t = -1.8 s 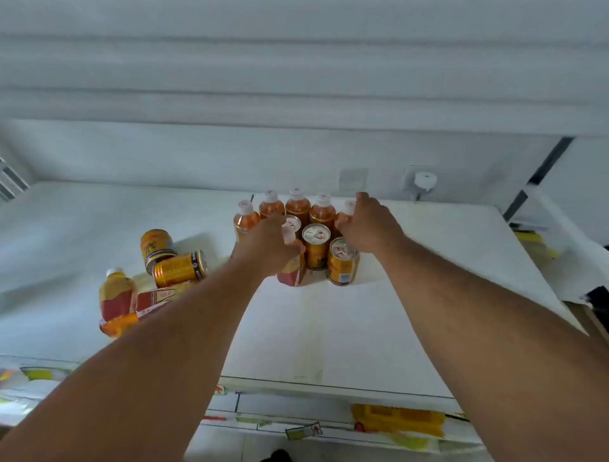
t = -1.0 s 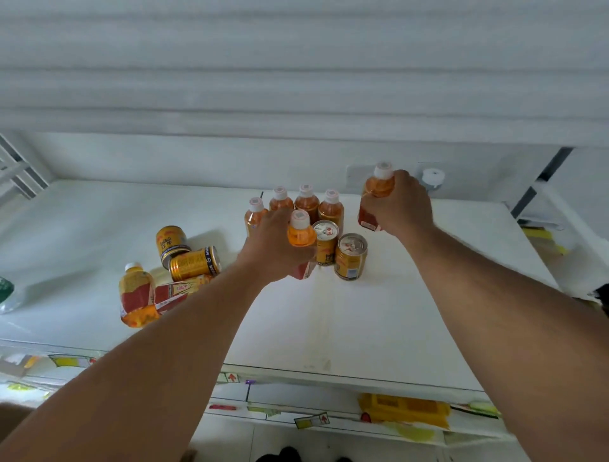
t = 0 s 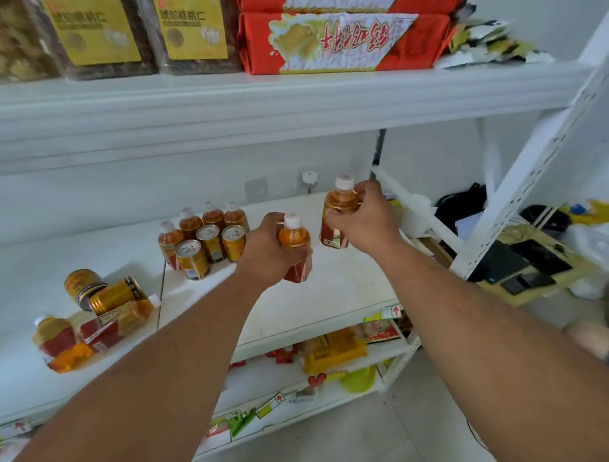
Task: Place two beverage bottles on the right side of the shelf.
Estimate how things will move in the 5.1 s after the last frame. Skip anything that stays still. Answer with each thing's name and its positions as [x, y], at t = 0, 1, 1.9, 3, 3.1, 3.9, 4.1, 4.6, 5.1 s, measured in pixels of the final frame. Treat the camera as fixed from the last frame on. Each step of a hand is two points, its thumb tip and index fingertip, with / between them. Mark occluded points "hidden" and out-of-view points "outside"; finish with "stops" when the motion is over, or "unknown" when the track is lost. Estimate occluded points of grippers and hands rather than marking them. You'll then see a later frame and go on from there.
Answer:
amber tea bottle with white cap: [295, 248] [356, 209] [353, 192] [347, 192] stops
amber tea bottle with white cap: [339, 211] [390, 189] [372, 181] [366, 189] stops
left hand: [310, 247]/[288, 216] [368, 209]/[354, 191] [360, 193]/[352, 179] [351, 204]/[340, 190] [351, 204]/[340, 191] [339, 221]/[320, 196] [330, 235]/[305, 217] [273, 282]/[244, 261] [186, 305]/[165, 273]
right hand: [327, 210]/[353, 186] [383, 188]/[400, 173] [365, 180]/[381, 168] [365, 199]/[370, 192] [365, 199]/[370, 192] [364, 213]/[372, 204] [354, 226]/[361, 207] [299, 262]/[309, 228] [216, 298]/[238, 265]

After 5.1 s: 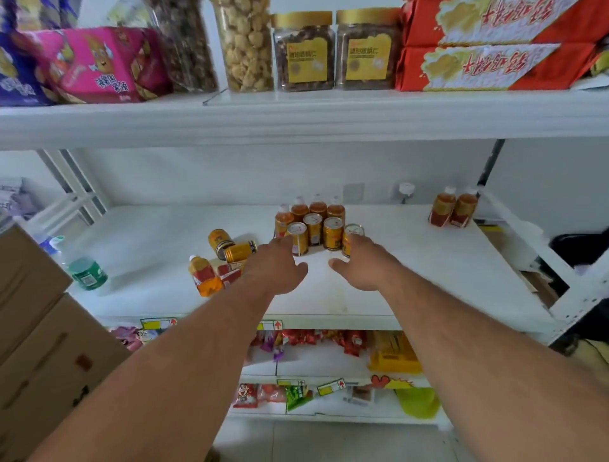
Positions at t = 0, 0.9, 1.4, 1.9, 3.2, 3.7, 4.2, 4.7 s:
amber tea bottle with white cap: [319, 207] [319, 207] [319, 207] [322, 206] [341, 225] [370, 256] [456, 277] [506, 268]
amber tea bottle with white cap: [336, 210] [336, 210] [336, 210] [334, 207] [379, 212] [418, 241] [507, 264] [554, 256]
left hand: [305, 261]/[291, 236] [316, 219]/[303, 196] unknown
right hand: [328, 261]/[345, 242] [333, 222]/[354, 210] [327, 212]/[348, 206] [328, 216]/[337, 213] [368, 205]/[382, 201] [404, 231]/[424, 223] [492, 254]/[507, 244] [540, 247]/[551, 241]

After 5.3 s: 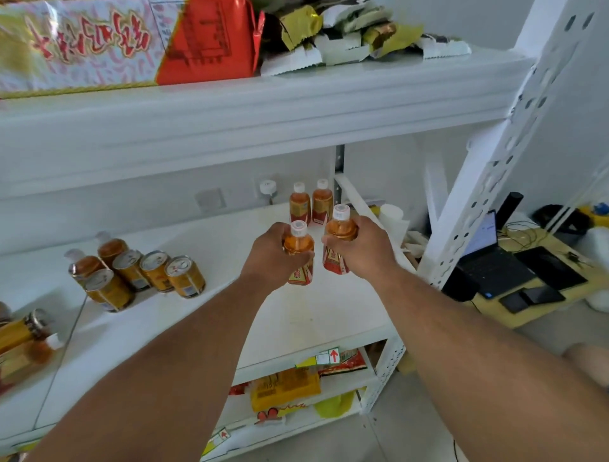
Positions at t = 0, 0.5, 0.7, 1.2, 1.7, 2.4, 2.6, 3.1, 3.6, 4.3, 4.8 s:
amber tea bottle with white cap: [299, 252] [302, 233] [304, 226] [306, 221] stops
amber tea bottle with white cap: [339, 239] [335, 225] [332, 221] [329, 216] stops
left hand: [311, 251]/[296, 231] [312, 231]/[298, 215] [315, 224]/[302, 208] [318, 217]/[306, 202] [309, 230]/[303, 213] [299, 237]/[284, 217] [285, 251]/[267, 222] [202, 338]/[175, 304] [22, 458]/outside outside [14, 320]/outside
right hand: [318, 233]/[336, 220] [322, 217]/[332, 217] [320, 209]/[331, 215] [319, 211]/[333, 208] [320, 225]/[328, 220] [333, 235]/[341, 226] [309, 242]/[317, 230] [226, 308]/[245, 262] [52, 427]/[110, 346] outside/[54, 327] [36, 304]/[67, 290]

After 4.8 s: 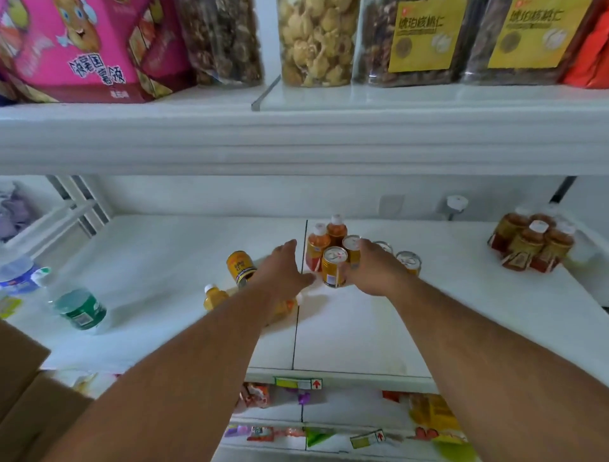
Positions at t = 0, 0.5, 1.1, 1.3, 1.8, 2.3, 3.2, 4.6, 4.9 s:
amber tea bottle with white cap: [318, 247] [318, 247] [315, 244] [306, 227] [354, 239] [441, 314] outside [571, 282] [551, 273]
amber tea bottle with white cap: [336, 231] [336, 231] [334, 228] [341, 213] [396, 244] [501, 309] outside outside [589, 269]
left hand: [314, 273]/[291, 236] [318, 257]/[306, 221] [317, 254]/[315, 231] [310, 238]/[304, 215] [364, 250]/[354, 221] [461, 336]/[449, 290] outside [594, 293]/[572, 263] [573, 283]/[552, 257]
right hand: [336, 265]/[347, 259] [336, 233]/[352, 215] [329, 237]/[334, 227] [334, 218]/[344, 205] [385, 241]/[398, 232] [497, 319]/[516, 293] outside outside [588, 269]/[593, 256]

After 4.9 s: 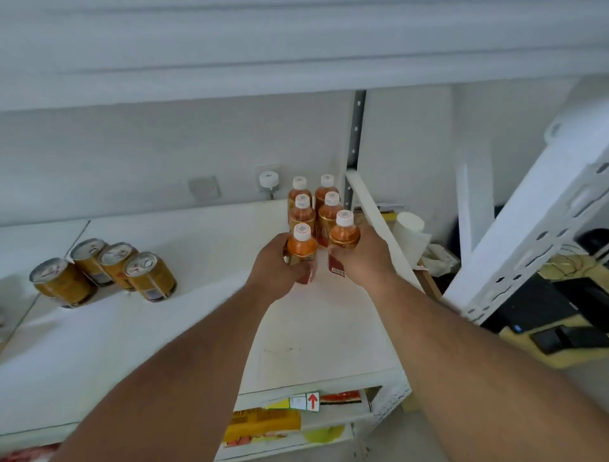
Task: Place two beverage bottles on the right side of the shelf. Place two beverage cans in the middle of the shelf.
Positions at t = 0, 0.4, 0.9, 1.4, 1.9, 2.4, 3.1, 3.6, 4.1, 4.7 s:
amber tea bottle with white cap: [302, 253] [305, 246] [305, 244] [306, 244] [309, 240] stops
gold beverage can: [150, 276] [150, 276] [150, 276] [150, 276] [150, 276] [150, 276] [150, 276] [150, 276] [150, 272] [163, 270]
left hand: [311, 264]/[299, 236] [314, 255]/[301, 228] [312, 256]/[298, 237] [305, 258]/[294, 240] [228, 299]/[206, 261] [7, 429]/outside [16, 368]/[4, 311] [65, 310]/[67, 269] [98, 279]/[110, 226] [103, 277]/[116, 247]
right hand: [327, 245]/[340, 229] [321, 240]/[334, 230] [329, 256]/[340, 245] [338, 262]/[346, 251] [272, 279]/[287, 255] [78, 391]/[143, 306] [58, 352]/[119, 297] [87, 314]/[141, 286] [106, 290]/[153, 269] [127, 283]/[160, 265]

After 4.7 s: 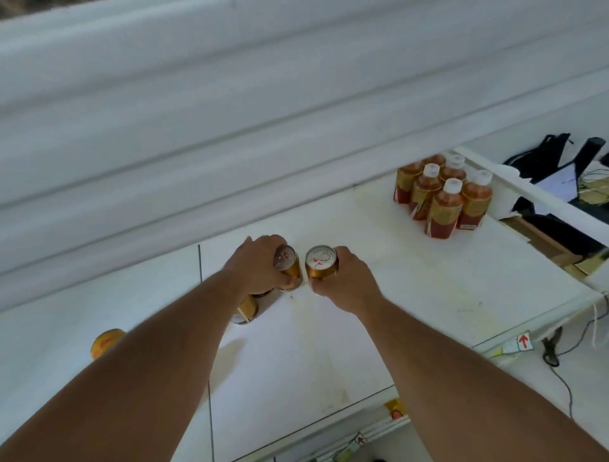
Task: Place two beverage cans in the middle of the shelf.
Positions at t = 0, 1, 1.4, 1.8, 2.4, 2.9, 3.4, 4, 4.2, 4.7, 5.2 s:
gold beverage can: [286, 267] [391, 260] [384, 251] [378, 227] [367, 216] [360, 208] [358, 208] [357, 212] [358, 209] [364, 213] [364, 213]
gold beverage can: [322, 266] [454, 246] [431, 234] [414, 211] [392, 206] [380, 203] [378, 202] [377, 203] [381, 201] [390, 204] [390, 204]
left hand: [293, 281]/[287, 252] [418, 266]/[377, 225] [407, 259]/[370, 221] [398, 233]/[365, 200] [384, 222]/[357, 194] [375, 214]/[346, 187] [372, 214]/[342, 188] [372, 220]/[333, 192] [371, 224]/[337, 199] [368, 261]/[334, 226] [376, 378]/[313, 330]
right hand: [312, 282]/[329, 259] [453, 261]/[457, 225] [426, 247]/[432, 221] [407, 223]/[412, 208] [385, 220]/[394, 205] [373, 210]/[381, 199] [372, 211]/[385, 194] [372, 215]/[382, 196] [383, 218]/[393, 200] [384, 253]/[393, 221] [387, 346]/[381, 278]

